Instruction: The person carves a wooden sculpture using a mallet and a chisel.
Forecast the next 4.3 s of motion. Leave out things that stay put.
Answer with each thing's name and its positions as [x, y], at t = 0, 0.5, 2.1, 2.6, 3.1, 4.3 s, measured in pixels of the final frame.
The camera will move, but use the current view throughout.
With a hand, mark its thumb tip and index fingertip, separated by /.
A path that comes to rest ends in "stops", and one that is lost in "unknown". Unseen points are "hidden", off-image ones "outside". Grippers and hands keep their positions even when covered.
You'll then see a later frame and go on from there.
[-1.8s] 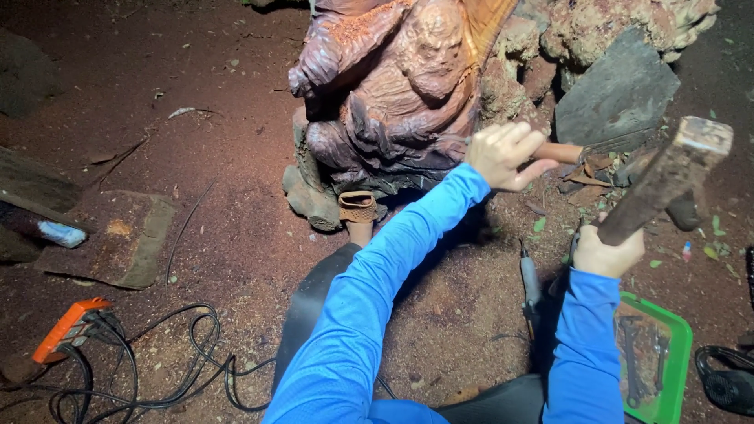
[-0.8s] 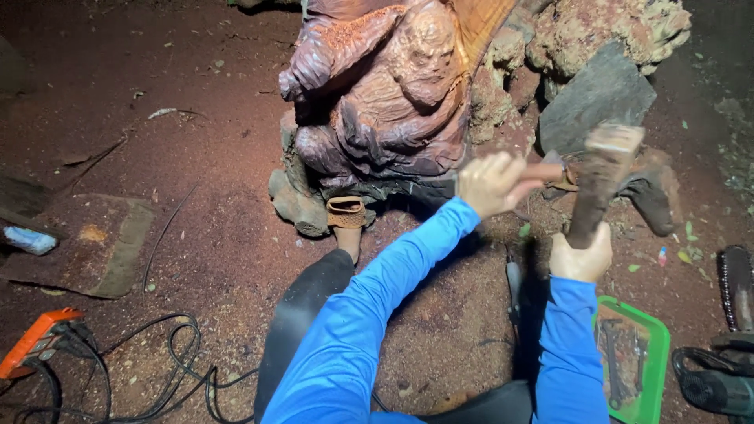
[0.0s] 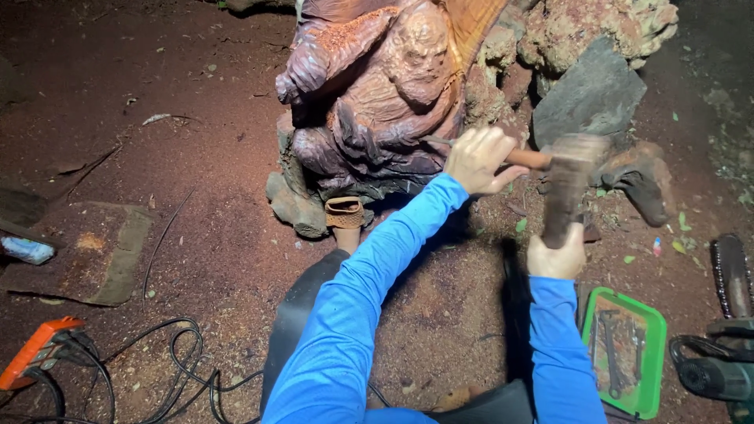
wooden-handled chisel: [495, 153] [435, 339] outside outside [432, 197] [408, 178]
long wooden club mallet: [565, 194] [488, 268] [469, 322] [475, 323] [548, 246] [494, 288]
left hand: [526, 171]/[512, 148] [476, 392]/[472, 377] outside outside [475, 224]/[461, 222] [448, 190]/[437, 189]
right hand: [537, 237]/[557, 228] [498, 305]/[513, 258] [492, 321]/[479, 288] [517, 342]/[496, 307] [531, 303]/[552, 316] [408, 275]/[403, 284]

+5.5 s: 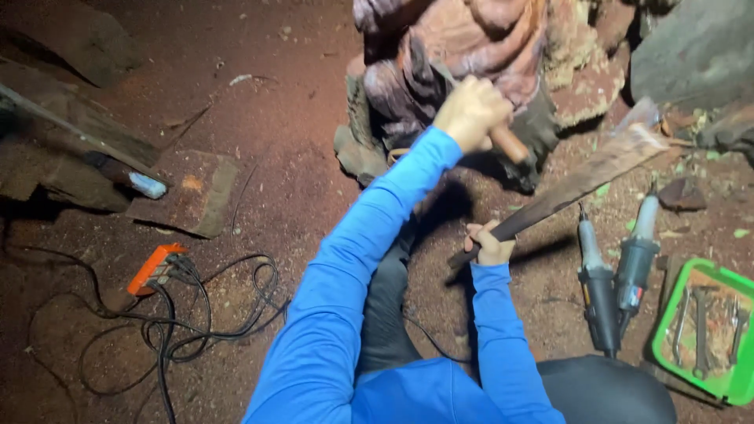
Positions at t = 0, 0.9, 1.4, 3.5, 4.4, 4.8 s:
wooden-handled chisel: [481, 115] [485, 139] [417, 122] [507, 200] [495, 105] [493, 108]
long wooden club mallet: [560, 197] [553, 256] [601, 224] [624, 234] [616, 228] [568, 168]
left hand: [495, 131]/[498, 118] [516, 145]/[505, 142] [430, 122]/[423, 109] [424, 156]/[433, 159] [529, 106]/[520, 108] [525, 107]/[513, 108]
right hand: [471, 228]/[480, 240] [460, 226]/[458, 227] [492, 236]/[497, 244] [513, 236]/[516, 239] [505, 207]/[506, 213] [482, 212]/[485, 222]

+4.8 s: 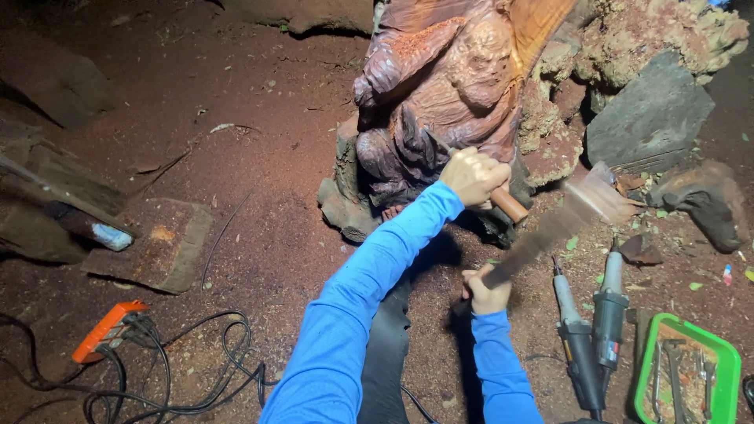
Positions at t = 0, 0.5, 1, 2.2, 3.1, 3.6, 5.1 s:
wooden-handled chisel: [477, 178] [464, 183] [449, 183] [464, 174] [449, 177] [456, 180] [482, 156]
long wooden club mallet: [548, 233] [604, 301] [519, 223] [594, 249] [602, 238] [542, 229] [557, 197]
left hand: [507, 179]/[496, 179] [501, 180]/[484, 186] [482, 180]/[468, 183] [490, 168]/[476, 168] [478, 167]/[463, 177] [482, 171]/[469, 177] [511, 154]/[500, 147]
right hand: [468, 274]/[472, 284] [494, 275]/[504, 286] [473, 268]/[483, 273] [501, 276]/[510, 286] [513, 266]/[525, 273] [520, 282]/[522, 275] [517, 262]/[526, 263]

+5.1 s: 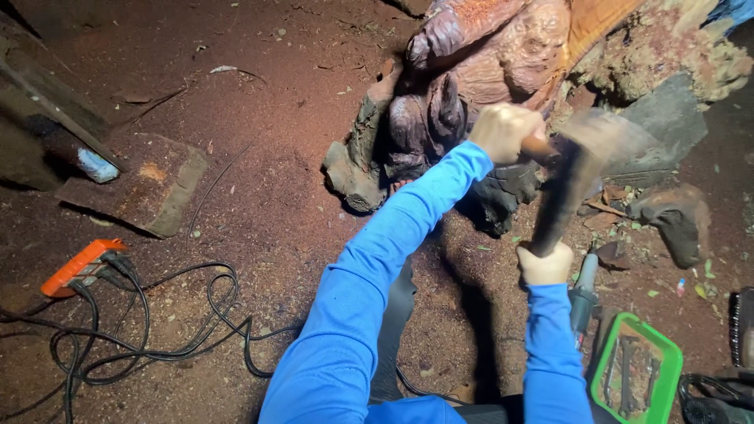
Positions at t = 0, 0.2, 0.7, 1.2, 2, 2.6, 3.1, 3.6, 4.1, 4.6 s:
wooden-handled chisel: [516, 138] [507, 140] [518, 150] [518, 154] [523, 136] [558, 174] [510, 164] [504, 157] [508, 170] [514, 162]
long wooden club mallet: [568, 191] [640, 264] [631, 255] [678, 344] [622, 190] [654, 221] [707, 282] [655, 292] [600, 352] [562, 241]
left hand: [544, 140]/[536, 132] [542, 126]/[523, 136] [550, 154]/[534, 146] [547, 155]/[538, 152] [542, 128]/[537, 134] [573, 191]/[568, 188] [553, 177]/[533, 174] [540, 162]/[525, 163] [540, 174]/[525, 172] [542, 174]/[530, 170]
right hand: [517, 246]/[526, 248] [543, 249]/[544, 252] [522, 265]/[526, 283] [600, 290]/[575, 295] [546, 259]/[554, 257] [565, 269]/[578, 276] [583, 277]/[601, 292] [533, 255]/[543, 266] [549, 265]/[554, 274] [511, 256]/[518, 263]

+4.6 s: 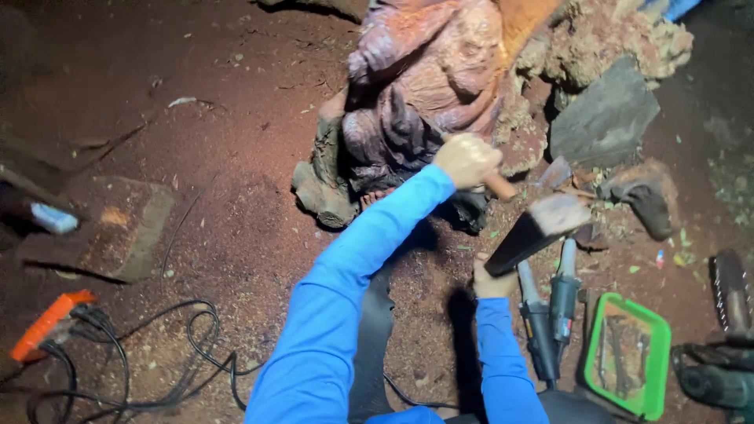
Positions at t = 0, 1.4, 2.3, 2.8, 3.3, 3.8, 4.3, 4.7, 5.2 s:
wooden-handled chisel: [471, 164] [476, 165] [469, 164] [457, 295] [559, 367] [540, 170] [527, 148] stops
long wooden club mallet: [530, 236] [542, 243] [507, 213] [514, 264] [499, 294] [644, 262] [569, 186] [577, 185] [589, 207]
left hand: [499, 173]/[488, 170] [512, 167]/[493, 170] [496, 162]/[481, 164] [465, 279]/[502, 307] [577, 356]/[543, 357] [551, 170]/[572, 162] [545, 148]/[562, 141] [550, 154]/[565, 139] [546, 159]/[560, 136]
right hand: [484, 255]/[491, 262] [472, 251]/[479, 259] [461, 250]/[468, 250] [555, 297]/[552, 280] [544, 304]/[543, 296] [603, 258]/[610, 259] [547, 222]/[558, 220] [542, 226]/[550, 220] [534, 227]/[544, 232]

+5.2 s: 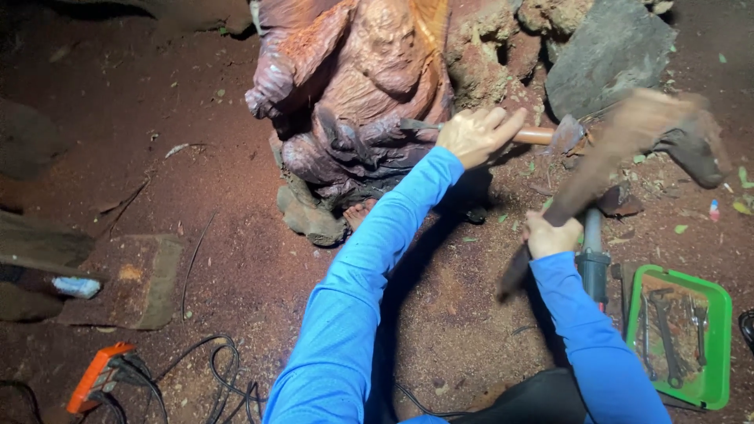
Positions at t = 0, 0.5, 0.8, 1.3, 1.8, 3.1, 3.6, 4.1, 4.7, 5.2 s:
wooden-handled chisel: [485, 131] [492, 166] [495, 183] [494, 176] [489, 172] [457, 164] [465, 151] [472, 212] [446, 253] [468, 291]
long wooden club mallet: [589, 177] [577, 176] [601, 193] [640, 194] [592, 192] [641, 200] [573, 167] [575, 173] [550, 203] [598, 292]
left hand: [515, 138]/[524, 110] [525, 173]/[517, 160] [526, 196]/[520, 178] [516, 184]/[515, 171] [517, 185]/[514, 166] [478, 160]/[480, 156] [484, 165]/[481, 138] [499, 214]/[499, 201] [476, 277]/[467, 272] [477, 316]/[478, 306]
right hand: [528, 212]/[543, 213] [549, 225]/[567, 215] [567, 237]/[574, 235] [581, 228]/[587, 225] [567, 230]/[582, 227] [578, 223]/[588, 218] [539, 226]/[547, 215] [541, 224]/[561, 224] [570, 253]/[592, 237] [564, 300]/[570, 283]

